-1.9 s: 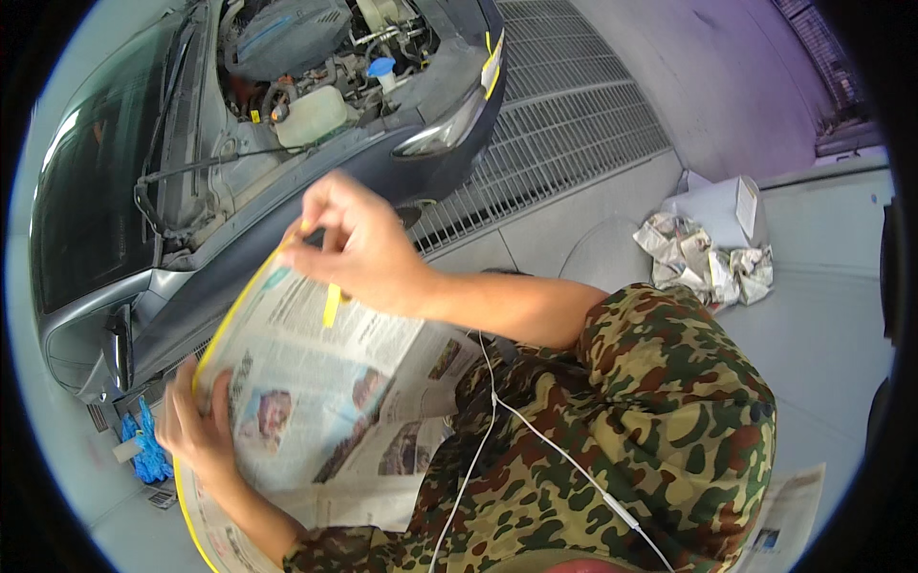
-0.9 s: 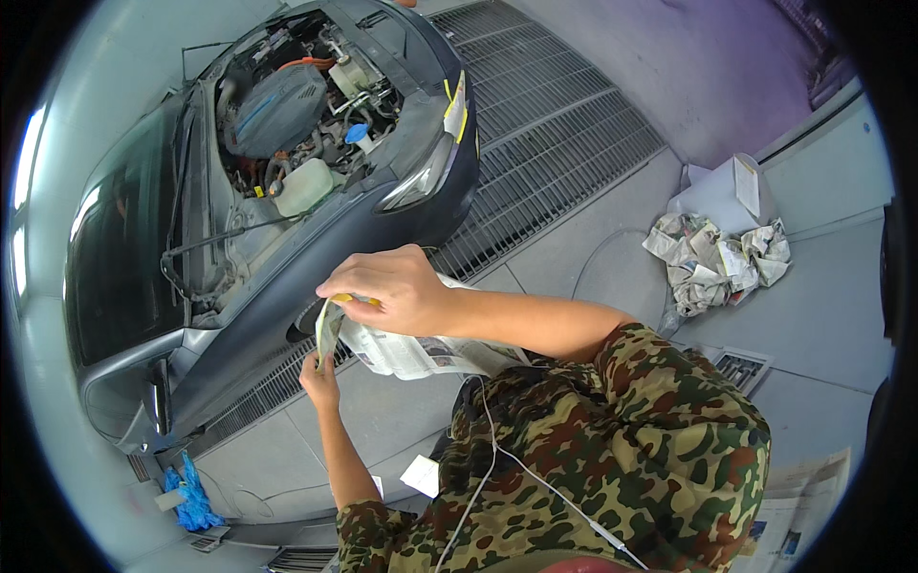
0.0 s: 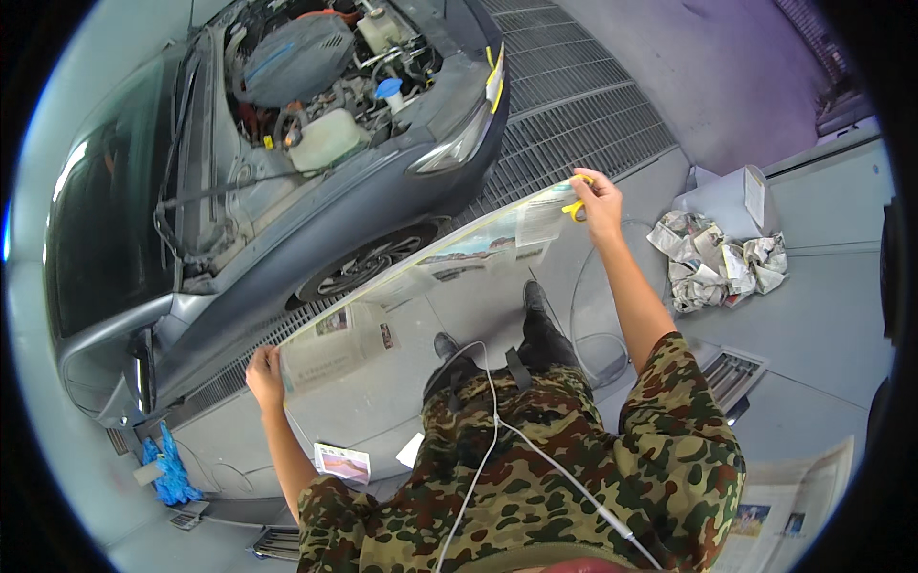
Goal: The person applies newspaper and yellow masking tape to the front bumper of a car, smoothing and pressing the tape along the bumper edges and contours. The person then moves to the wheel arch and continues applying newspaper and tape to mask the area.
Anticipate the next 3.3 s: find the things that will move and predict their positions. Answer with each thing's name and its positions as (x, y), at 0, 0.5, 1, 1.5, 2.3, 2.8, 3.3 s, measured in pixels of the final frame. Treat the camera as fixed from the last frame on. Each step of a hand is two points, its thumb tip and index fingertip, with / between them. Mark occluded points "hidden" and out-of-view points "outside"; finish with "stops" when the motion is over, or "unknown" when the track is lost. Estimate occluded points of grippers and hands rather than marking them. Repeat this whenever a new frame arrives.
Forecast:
newspaper sheet edged with yellow tape: (416, 284) (360, 346) (326, 351) (338, 324) (359, 307) (345, 311) (368, 296)
small yellow cutter: (575, 211) (577, 278) (537, 432) hidden hidden hidden hidden
left hand: (274, 350)/(271, 352) (231, 382)/(232, 386) (264, 336)/(259, 331) (301, 314)/(299, 308) (270, 297)/(269, 294) (283, 315)/(279, 313) (270, 328)/(267, 321)
right hand: (571, 181)/(572, 170) (579, 248)/(581, 242) (509, 411)/(520, 421) (426, 416)/(448, 414) (466, 320)/(471, 312) (436, 267)/(438, 259) (436, 243)/(436, 238)

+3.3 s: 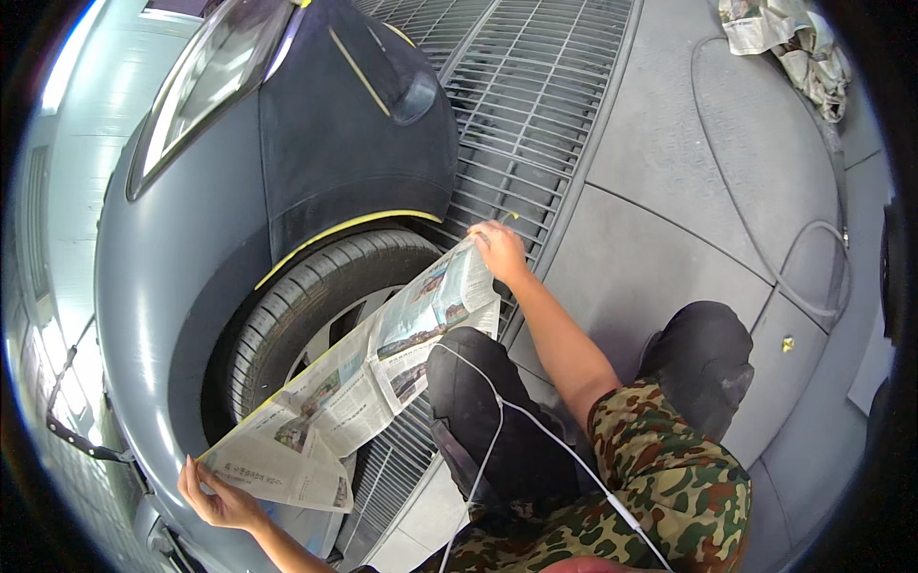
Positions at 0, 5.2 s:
newspaper sheet edged with yellow tape: (359, 380) (323, 382)
right hand: (474, 238)/(471, 232) (452, 233)/(451, 228)

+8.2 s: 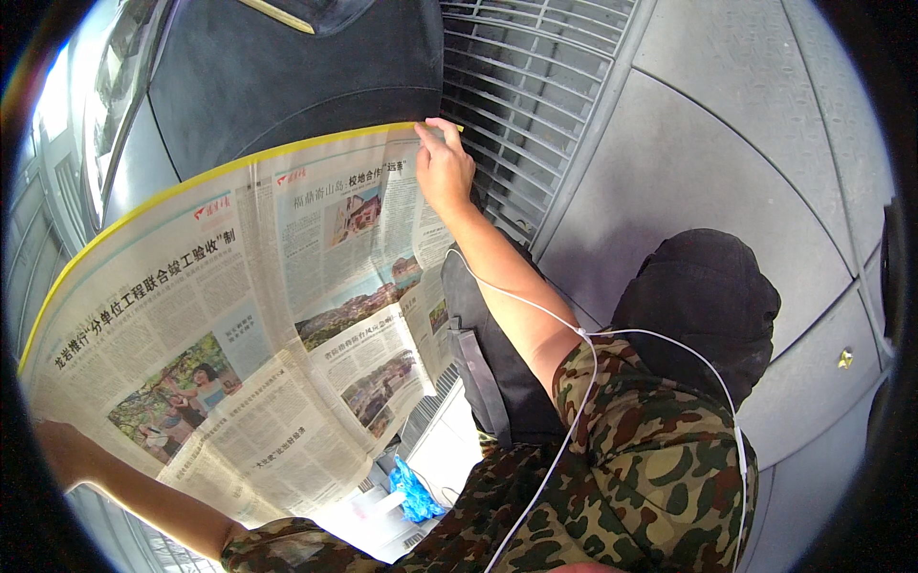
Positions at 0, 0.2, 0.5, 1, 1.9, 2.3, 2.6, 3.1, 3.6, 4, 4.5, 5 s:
newspaper sheet edged with yellow tape: (273, 329) (270, 328) (269, 331) (272, 330) (271, 335) (269, 333) (271, 334) (270, 337) (271, 337) (271, 342) (268, 345) (267, 353)
right hand: (422, 149)/(417, 128) (420, 148)/(413, 129) (416, 147)/(409, 128) (412, 145)/(400, 128) (391, 149)/(378, 129) (389, 146)/(375, 128) (385, 147)/(369, 128) (373, 155)/(356, 134) (358, 160)/(336, 137) (347, 170)/(320, 146) (340, 169)/(309, 151) (339, 161)/(307, 144)

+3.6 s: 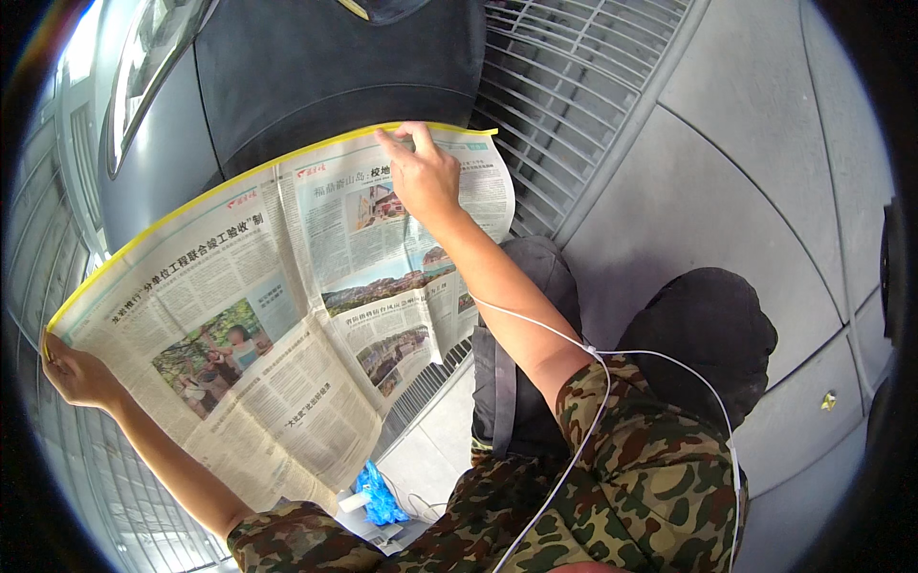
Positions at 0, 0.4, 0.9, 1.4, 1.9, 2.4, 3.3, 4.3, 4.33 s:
newspaper sheet edged with yellow tape: (304, 305) (305, 310) (304, 312) (304, 319) (292, 312) (286, 303) (286, 304) (406, 288) (406, 286)
left hand: (53, 338)/(49, 331) (56, 344)/(53, 337) (62, 340)/(61, 336) (61, 308)/(43, 325) (248, 158)/(217, 148) (250, 171)/(223, 182) (276, 156)/(260, 179) (304, 157)/(319, 147) (311, 148)/(325, 137)
right hand: (397, 157)/(379, 135) (386, 166)/(365, 143) (380, 165)/(355, 146) (381, 159)/(354, 141) (386, 154)/(358, 137) (384, 151)/(356, 130) (383, 152)/(354, 130) (381, 142)/(362, 120) (380, 141)/(365, 120)

